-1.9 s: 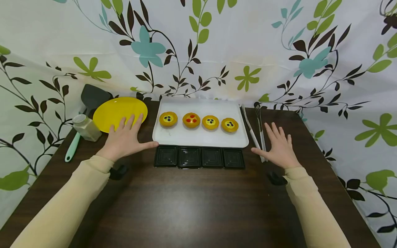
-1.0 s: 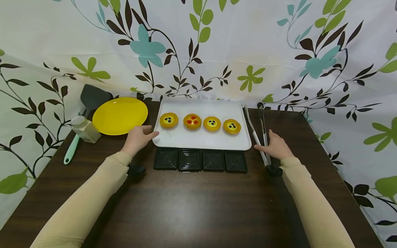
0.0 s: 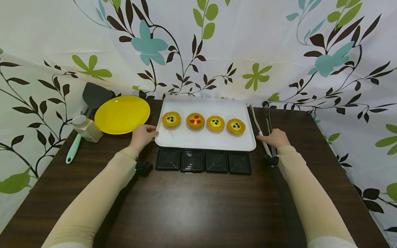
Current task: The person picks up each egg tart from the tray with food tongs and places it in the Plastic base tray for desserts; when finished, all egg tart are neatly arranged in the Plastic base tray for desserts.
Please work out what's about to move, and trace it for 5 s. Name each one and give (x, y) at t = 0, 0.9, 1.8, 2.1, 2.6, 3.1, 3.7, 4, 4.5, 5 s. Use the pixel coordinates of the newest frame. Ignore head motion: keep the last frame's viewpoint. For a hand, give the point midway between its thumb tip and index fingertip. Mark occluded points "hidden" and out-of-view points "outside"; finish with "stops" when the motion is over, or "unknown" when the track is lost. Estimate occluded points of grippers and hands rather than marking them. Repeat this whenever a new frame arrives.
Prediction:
metal food tongs: (265, 132) (280, 129) (259, 141) (256, 139) (255, 139) (266, 149) (272, 168) (269, 174) stops
egg tart with blueberries: (236, 126) (236, 126) (236, 126) (236, 126) (235, 126) (244, 133) (246, 152) (242, 159) stops
right hand: (267, 134) (284, 134) (267, 147) (262, 143) (262, 143) (274, 154) (279, 175) (277, 179) stops

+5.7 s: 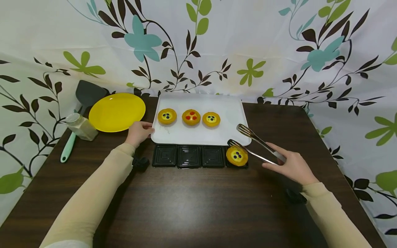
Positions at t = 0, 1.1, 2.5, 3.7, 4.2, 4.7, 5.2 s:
metal food tongs: (261, 149) (234, 128) (243, 157) (244, 162) (245, 161) (243, 148) (225, 127)
egg tart with blueberries: (211, 120) (211, 120) (212, 148) (212, 153) stops
right hand: (266, 155) (239, 130) (247, 161) (247, 165) (249, 165) (246, 151) (228, 128)

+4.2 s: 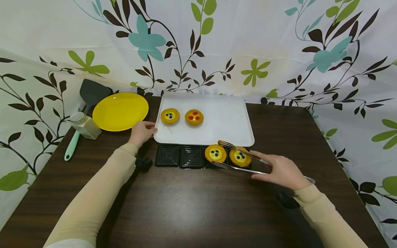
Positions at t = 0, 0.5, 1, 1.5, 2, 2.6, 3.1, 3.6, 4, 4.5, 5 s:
metal food tongs: (248, 163) (246, 149) (229, 127) (220, 123) (220, 125) (227, 138) (226, 152) (225, 158) (225, 159) (226, 158) (227, 154)
egg tart with red berries: (194, 117) (194, 117) (194, 117) (194, 117) (194, 119) (195, 132) (192, 146) (191, 152) stops
right hand: (252, 166) (249, 152) (231, 129) (222, 125) (223, 128) (229, 142) (228, 156) (227, 161) (227, 162) (227, 162) (228, 158)

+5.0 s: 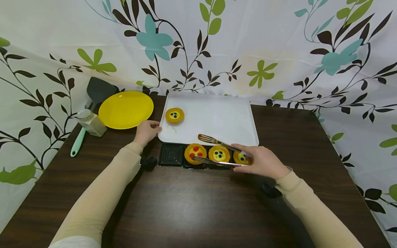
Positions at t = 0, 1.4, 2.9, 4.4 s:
metal food tongs: (231, 155) (200, 118) (205, 146) (205, 154)
egg tart with blueberries: (174, 116) (174, 116) (172, 144) (172, 151)
right hand: (232, 159) (201, 120) (207, 150) (206, 157)

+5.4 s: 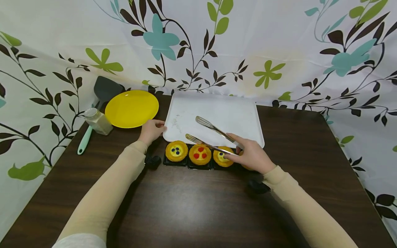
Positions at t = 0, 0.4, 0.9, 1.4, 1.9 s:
metal food tongs: (222, 141) (245, 132) (271, 132) (281, 134) (281, 134)
right hand: (224, 146) (249, 139) (275, 136) (283, 137) (283, 135)

